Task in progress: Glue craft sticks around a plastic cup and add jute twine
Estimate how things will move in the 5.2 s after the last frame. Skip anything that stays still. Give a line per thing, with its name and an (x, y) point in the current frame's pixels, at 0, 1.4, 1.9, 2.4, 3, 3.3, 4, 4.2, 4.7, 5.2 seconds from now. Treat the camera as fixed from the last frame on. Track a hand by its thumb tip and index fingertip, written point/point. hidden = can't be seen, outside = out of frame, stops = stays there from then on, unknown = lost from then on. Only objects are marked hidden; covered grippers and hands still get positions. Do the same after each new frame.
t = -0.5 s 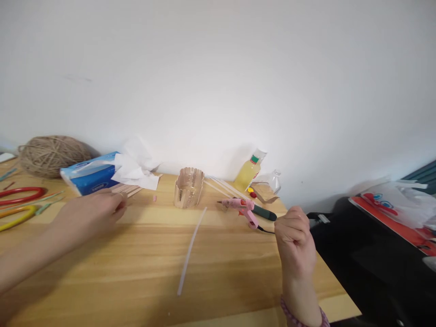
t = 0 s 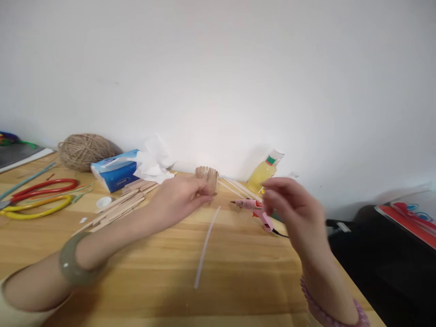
wooden craft stick: (213, 193) (203, 189) (203, 190) (203, 188) (203, 188) stops
left hand: (208, 194)/(207, 199) (199, 193)/(203, 196) (197, 192)/(201, 196) (199, 192)/(203, 195) (195, 192)/(198, 197) (197, 192)/(198, 197) (194, 192)/(200, 197) (193, 193)/(198, 198) (203, 194)/(201, 197) (205, 193)/(203, 196)
right hand: (265, 191)/(265, 190) (212, 195)/(208, 200) (212, 193)/(209, 197) (213, 192)/(210, 194) (209, 188)/(210, 190) (211, 190)/(210, 192) (211, 190)/(210, 191) (211, 190)/(210, 191) (210, 191)/(208, 188) (211, 189)/(210, 192)

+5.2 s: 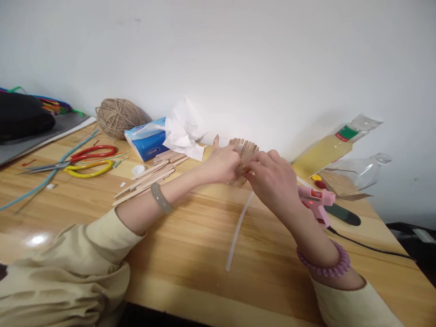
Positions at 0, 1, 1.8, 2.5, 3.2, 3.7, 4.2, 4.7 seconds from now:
plastic cup covered with craft sticks: (243, 158) (260, 142) (265, 144) (264, 142) (260, 144) (237, 150) (231, 162) (235, 165)
wooden craft stick: (242, 163) (262, 146) (270, 150) (269, 145) (262, 143) hidden hidden hidden
left hand: (242, 173)/(238, 176) (268, 128)/(270, 145) (274, 144)/(268, 160) (280, 156)/(280, 140) (268, 152)/(270, 139) (234, 165)/(244, 163) (231, 165)/(235, 165) unknown
right hand: (249, 168)/(248, 173) (282, 137)/(268, 130) (292, 138)/(278, 126) (320, 127)/(278, 120) (283, 144)/(285, 126) (356, 122)/(347, 117) (349, 219)/(357, 211) (302, 202)/(302, 201)

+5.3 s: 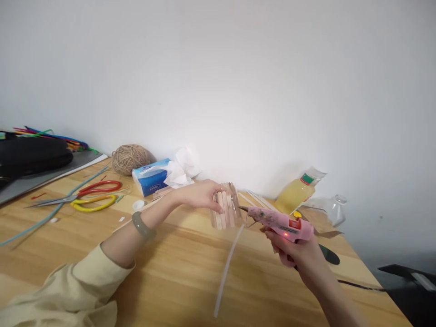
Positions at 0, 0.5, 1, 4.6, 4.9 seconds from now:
plastic cup covered with craft sticks: (225, 205) (226, 210) (226, 211) (220, 199) (220, 199)
pink hot glue gun: (286, 226) (273, 236) hidden (273, 253) (287, 254)
left hand: (222, 212)/(227, 205) (221, 216)/(229, 211) (222, 217)/(231, 212) (149, 209)/(146, 213) (143, 210)/(135, 218)
right hand: (264, 228)/(262, 226) (262, 237)/(252, 226) unknown

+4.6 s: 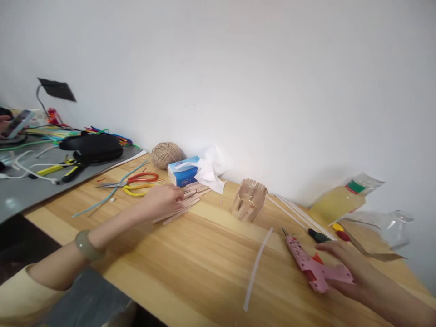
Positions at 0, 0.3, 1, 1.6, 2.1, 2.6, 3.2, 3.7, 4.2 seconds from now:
pink hot glue gun: (309, 265) (323, 264) stops
wooden craft stick: (189, 194) (183, 197) (271, 204) (256, 218) (253, 209) (254, 206) (252, 205) (252, 205) (256, 202)
left hand: (184, 202)/(181, 204) (179, 201)/(172, 208) (253, 207)/(255, 210) (241, 206)/(249, 212) (241, 206)/(241, 211) (239, 204)/(242, 211) (240, 204)/(242, 210) (237, 204)/(240, 210) (258, 209)/(246, 208)
right hand: (326, 272)/(315, 251) (332, 253)/(327, 242) (280, 202)/(274, 198) (261, 218)/(260, 218) (261, 215)/(258, 215) (259, 212)/(256, 213) (260, 210)/(255, 213) (261, 211)/(255, 212) (262, 208)/(261, 203)

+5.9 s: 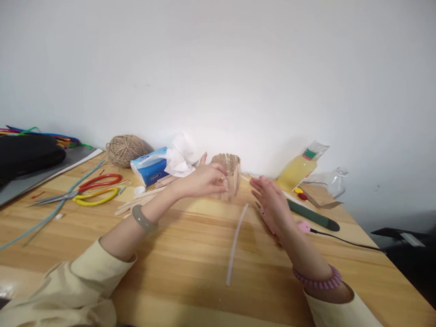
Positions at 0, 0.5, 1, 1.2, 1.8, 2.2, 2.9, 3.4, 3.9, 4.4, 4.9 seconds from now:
plastic cup covered with craft sticks: (225, 176) (215, 180) (221, 180) (223, 181) (227, 183) (229, 184) (229, 182) (229, 182) (229, 182) (227, 179) (221, 173)
pink hot glue gun: (290, 229) (290, 229) (277, 218) (300, 203) (267, 201) (264, 203) (265, 213) (265, 213) (265, 215) (265, 218) (267, 210)
left hand: (227, 189)/(223, 192) (214, 175)/(218, 171) unknown
right hand: (261, 175)/(258, 177) (311, 206)/(299, 199) (291, 226)/(280, 216) (288, 212)/(280, 193) (262, 210)/(262, 215) (261, 211)/(260, 213) (262, 219)/(262, 223) (262, 222)/(256, 218) (264, 222)/(267, 227) (264, 224)/(252, 218) (270, 217)/(262, 216)

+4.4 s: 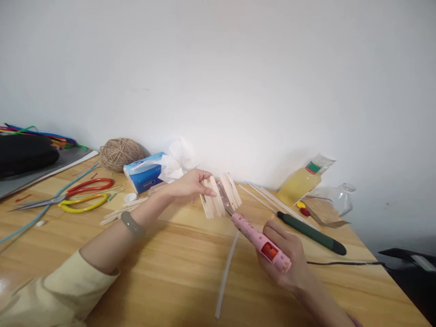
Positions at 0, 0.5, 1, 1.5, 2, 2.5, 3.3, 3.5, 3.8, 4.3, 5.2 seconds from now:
plastic cup covered with craft sticks: (220, 195) (214, 188) (213, 192) (206, 193) (206, 193) (206, 193) (207, 199) stops
pink hot glue gun: (262, 243) (264, 231) (261, 223) (263, 233) (282, 242) stops
wooden craft stick: hidden hidden hidden hidden (161, 195) (221, 199) (211, 207) (209, 206) stops
left hand: (217, 196)/(210, 190) (212, 194)/(212, 186) (203, 200)/(211, 197) (147, 201)/(149, 204) (156, 201)/(153, 207) (214, 204)/(217, 201) (197, 205)/(202, 213) (194, 204)/(201, 211) (197, 205)/(203, 210) (197, 204)/(202, 210) (198, 205)/(197, 207)
right hand: (260, 246)/(247, 238) (268, 237)/(259, 235) (270, 230)/(263, 226) (279, 242)/(269, 230) (284, 212)/(282, 214) (225, 199)/(220, 201) (221, 213)/(216, 219) (223, 213)/(219, 220) (221, 211)/(216, 216) (218, 208)/(214, 212) (216, 202)/(207, 201)

